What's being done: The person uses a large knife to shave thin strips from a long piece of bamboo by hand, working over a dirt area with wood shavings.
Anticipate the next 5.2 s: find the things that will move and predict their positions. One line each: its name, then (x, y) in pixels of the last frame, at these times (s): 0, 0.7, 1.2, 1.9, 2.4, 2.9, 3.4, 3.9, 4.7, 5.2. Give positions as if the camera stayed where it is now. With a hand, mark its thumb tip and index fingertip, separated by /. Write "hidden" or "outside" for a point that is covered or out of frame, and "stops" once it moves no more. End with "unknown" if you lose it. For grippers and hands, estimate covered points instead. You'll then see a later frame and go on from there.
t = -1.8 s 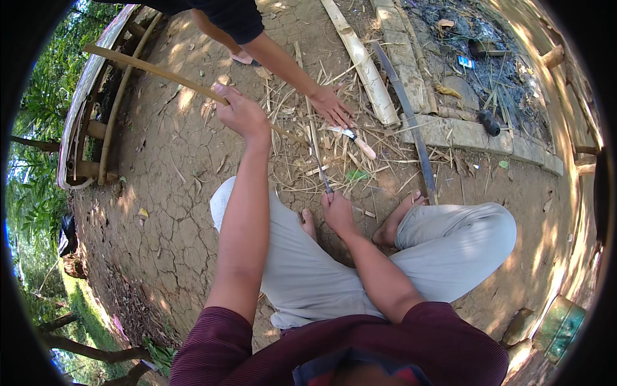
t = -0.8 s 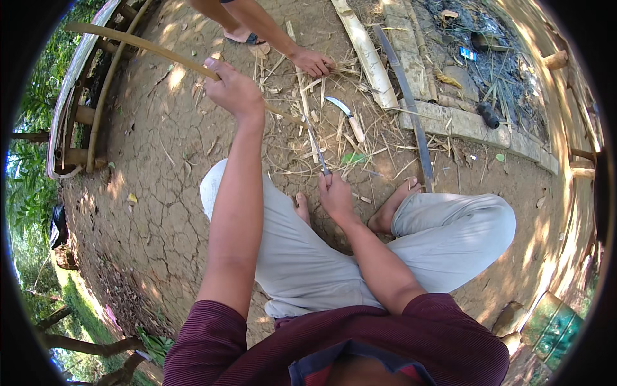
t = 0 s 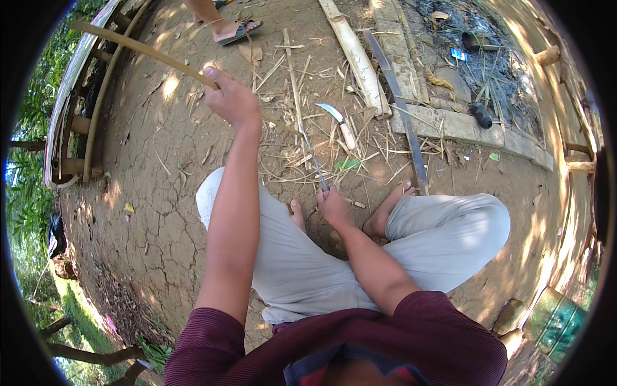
thin pale bamboo strip: (222, 89) (214, 91) (212, 86) (230, 78) (231, 83) (226, 90) (226, 91) (216, 90) (223, 124) (239, 134)
large knife with red handle: (318, 169) (312, 167) (313, 158) (310, 162) (313, 166) (313, 150) (311, 162) (306, 153) (318, 163) (319, 163)
left hand: (205, 68)/(228, 79) (215, 68)/(234, 84) (212, 68)/(234, 83) (220, 62)/(243, 77) (218, 63)/(241, 81) (206, 68)/(232, 81) (203, 69)/(229, 83) (199, 74)/(225, 84) (146, 133)/(153, 138) (155, 132)/(162, 138)
right hand: (320, 191)/(328, 196) (312, 190)/(322, 189) (314, 185)/(320, 183) (314, 189)/(322, 179) (319, 187)/(326, 185) (321, 175)/(323, 180) (319, 183)/(323, 188) (312, 176)/(317, 178) (321, 180)/(332, 177) (380, 127)/(365, 121)

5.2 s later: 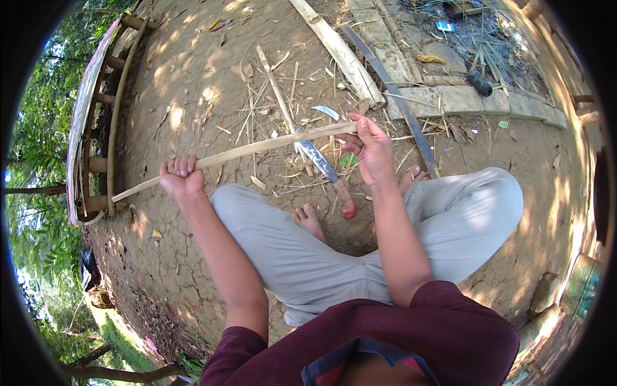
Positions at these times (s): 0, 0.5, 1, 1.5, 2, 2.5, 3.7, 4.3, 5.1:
thin pale bamboo strip: (236, 152) (237, 131) (261, 82) (293, 114) (294, 112) (299, 105) stops
wide dark-skinned bamboo slat: (396, 96) (396, 96) (396, 96) (396, 96) (396, 96) (396, 96) (416, 49) (278, 48) (282, 129)
left hand: (163, 163)/(169, 168) (187, 137)/(197, 137) (204, 120)/(217, 118) (249, 128)/(249, 134) (243, 128)/(245, 134) (252, 130)/(251, 133) (265, 131)/(262, 135) (290, 116)/(246, 80) (318, 188)/(325, 107)
right hand: (363, 119)/(349, 116) (329, 146)/(321, 136) (330, 160)/(325, 155) (337, 162)/(325, 165) (330, 159)/(332, 165) (526, 147)/(517, 147) (466, 143)/(471, 145) (357, 105)/(343, 119) (305, 114)/(297, 145)

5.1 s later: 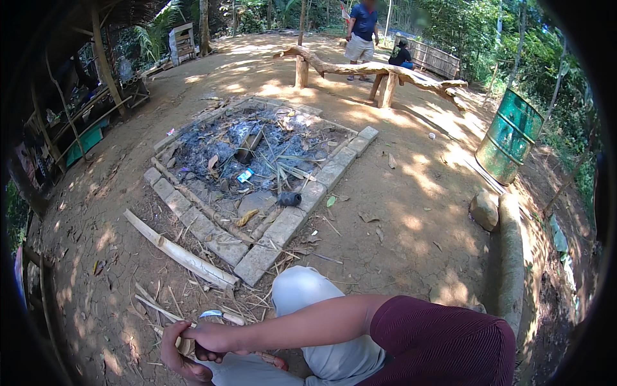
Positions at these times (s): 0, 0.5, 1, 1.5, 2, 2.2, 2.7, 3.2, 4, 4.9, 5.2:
large knife with red handle: (265, 357) (265, 357) (265, 357) (265, 357) (265, 357) (265, 357) (265, 357) (265, 357) (228, 363) (134, 377) (124, 371)
wide dark-skinned bamboo slat: (185, 345) (158, 339) (127, 365) (132, 351) (133, 343) (132, 342) (131, 352) (125, 350) (127, 356) (115, 368) (121, 362)
left hand: (200, 368)/(184, 325) (130, 354)/(144, 348) unknown
right hand: (182, 332)/(192, 352) (161, 326)/(176, 353) (158, 354)/(174, 365) (171, 370)/(186, 371) outside/(201, 381) outside/(210, 385) (198, 378)/(204, 372) (222, 333)/(233, 332) (261, 367)/(264, 350) outside/(206, 381) outside

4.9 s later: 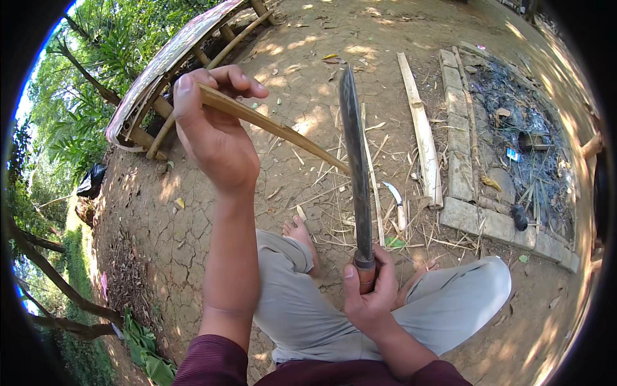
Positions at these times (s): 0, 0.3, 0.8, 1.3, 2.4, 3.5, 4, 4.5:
large knife with red handle: (361, 193) (357, 173) (352, 150) (359, 157) (431, 131) (360, 162) (352, 180) (377, 220)
wide dark-skinned bamboo slat: (280, 130) (285, 142) (298, 145) (296, 153) (302, 155) (298, 147) (300, 137) (298, 140)
left hand: (177, 83)/(215, 82) (211, 99)/(231, 90) (267, 96)/(276, 80) (276, 96)/(281, 76) (302, 81)/(282, 67) (247, 63)/(262, 62) (191, 89)/(208, 66) (174, 89)/(216, 69)
right hand: (345, 269)/(365, 249) (333, 282)/(365, 239) (347, 250)/(372, 203) (360, 234)/(379, 191) (372, 242)/(400, 198) (362, 229)/(375, 198) (358, 228)/(367, 201) (375, 233)/(379, 232)

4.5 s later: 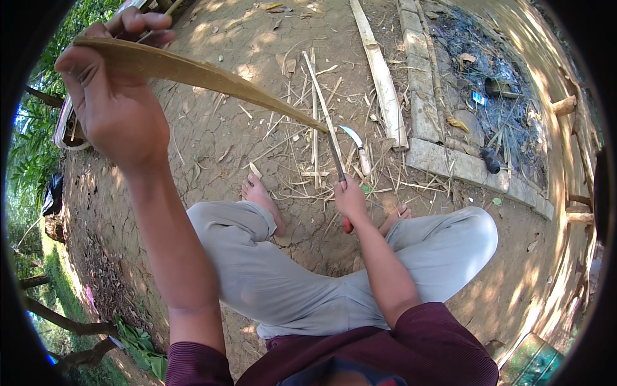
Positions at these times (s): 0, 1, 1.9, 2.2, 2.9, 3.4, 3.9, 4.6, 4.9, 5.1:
large knife with red handle: (338, 167) (241, 146) (274, 137) (283, 143) (305, 147) (321, 150) (330, 159) (313, 156) (302, 166) (308, 171)
wide dark-skinned bamboo slat: (222, 82) (232, 110) (226, 112) (224, 111) (231, 117) (231, 114) (229, 111) (220, 103) (208, 124) (208, 128)
left hand: (63, 66)/(112, 24) (59, 78)/(100, 78) (65, 78)/(106, 95) (69, 78)/(108, 96) (67, 71)/(111, 96) (66, 75)/(105, 88) (62, 85)/(97, 89) (52, 81)/(84, 69) unknown
right hand: (338, 182)/(342, 180) (286, 217)/(291, 181) (301, 215)/(313, 185) (299, 206)/(309, 180) (312, 191)/(321, 173) (318, 185)/(325, 174) (323, 183)/(330, 176) (313, 187)/(320, 190) (305, 197)/(313, 203) (306, 198)/(314, 205)

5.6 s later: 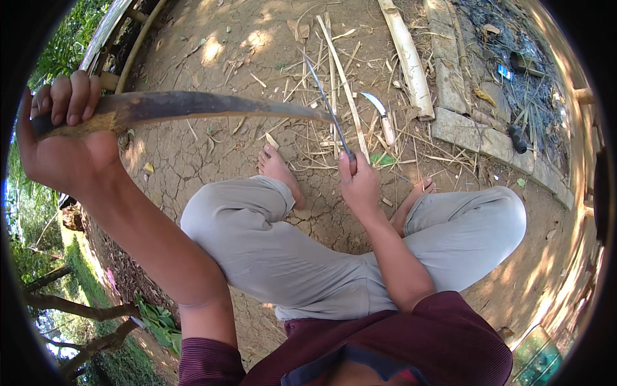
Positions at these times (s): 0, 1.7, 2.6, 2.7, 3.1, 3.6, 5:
large knife with red handle: (337, 125) (332, 126) (359, 141) (359, 139) (357, 170) (352, 184) (281, 120)
wide dark-skinned bamboo slat: (202, 104) (232, 104) (331, 150) (325, 143) (193, 183) (188, 183) (196, 108)
right hand: (342, 158)/(348, 164) (316, 184)/(329, 162) (341, 151)/(341, 158) (342, 154)/(340, 161) (341, 192)/(343, 195) (351, 222)/(358, 220) (299, 187)/(308, 176)

